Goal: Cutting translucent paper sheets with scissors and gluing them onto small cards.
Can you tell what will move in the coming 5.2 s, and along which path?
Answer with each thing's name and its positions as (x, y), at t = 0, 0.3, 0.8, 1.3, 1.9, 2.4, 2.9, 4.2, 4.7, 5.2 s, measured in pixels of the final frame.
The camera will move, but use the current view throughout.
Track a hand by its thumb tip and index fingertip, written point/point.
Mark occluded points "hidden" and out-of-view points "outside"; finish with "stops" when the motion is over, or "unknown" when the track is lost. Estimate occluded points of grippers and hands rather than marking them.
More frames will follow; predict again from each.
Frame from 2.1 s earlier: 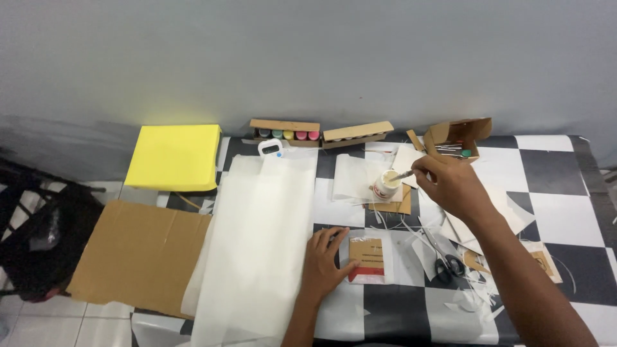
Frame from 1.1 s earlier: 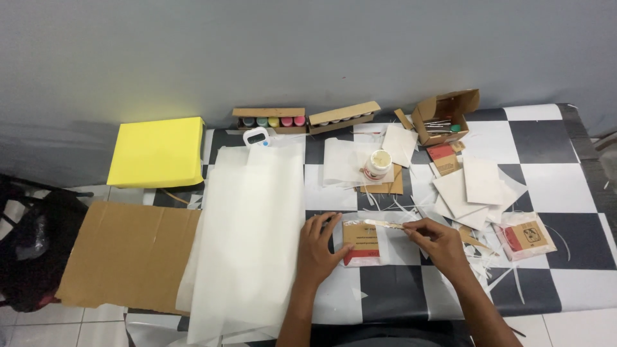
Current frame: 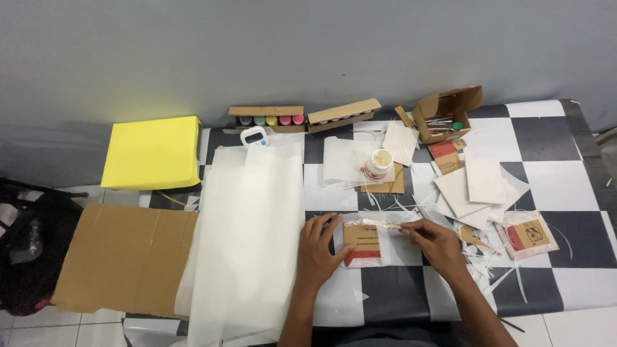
wooden glue spreader stick: (385, 225) (389, 226) (388, 226) (378, 226) (370, 227) (397, 227) (393, 227) (371, 226) (409, 201) (389, 157)
right hand: (403, 232)/(400, 225) (408, 234)/(404, 229) (407, 234)/(403, 230) (401, 234)/(397, 229) (386, 231)/(384, 228) (415, 235)/(411, 234) (412, 235)/(408, 232) (388, 230)/(386, 229) (433, 216)/(431, 207) (396, 155)/(395, 151)

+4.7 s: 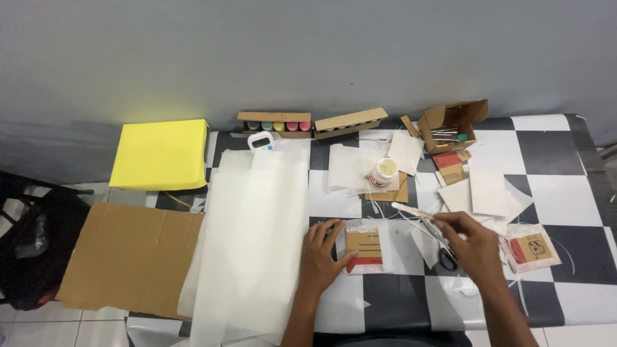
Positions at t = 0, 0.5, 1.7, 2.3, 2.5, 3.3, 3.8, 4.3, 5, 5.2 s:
wooden glue spreader stick: (414, 211) (395, 167) stops
left hand: (354, 251)/(342, 222) (355, 252)/(342, 221) (354, 240)/(356, 219) (357, 241)/(356, 225) stops
right hand: (438, 228)/(436, 219) (402, 166)/(401, 161) (374, 243)/(364, 219) (371, 246)/(365, 223) (371, 246)/(367, 226) (372, 245)/(371, 233) (371, 246)/(368, 234) (372, 246)/(366, 227) (371, 246)/(363, 219) (373, 246)/(366, 220)

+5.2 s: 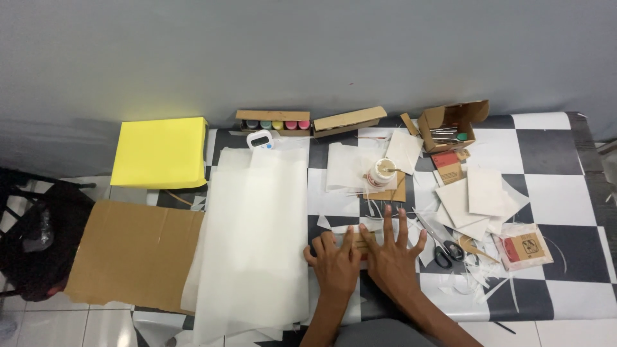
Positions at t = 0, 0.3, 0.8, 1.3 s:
left hand: (354, 247)/(350, 228) (348, 247)/(348, 228) (344, 246)/(342, 229) (345, 238)/(341, 232)
right hand: (367, 246)/(361, 221) (375, 247)/(365, 223) (377, 249)/(370, 222) (380, 244)/(374, 223)

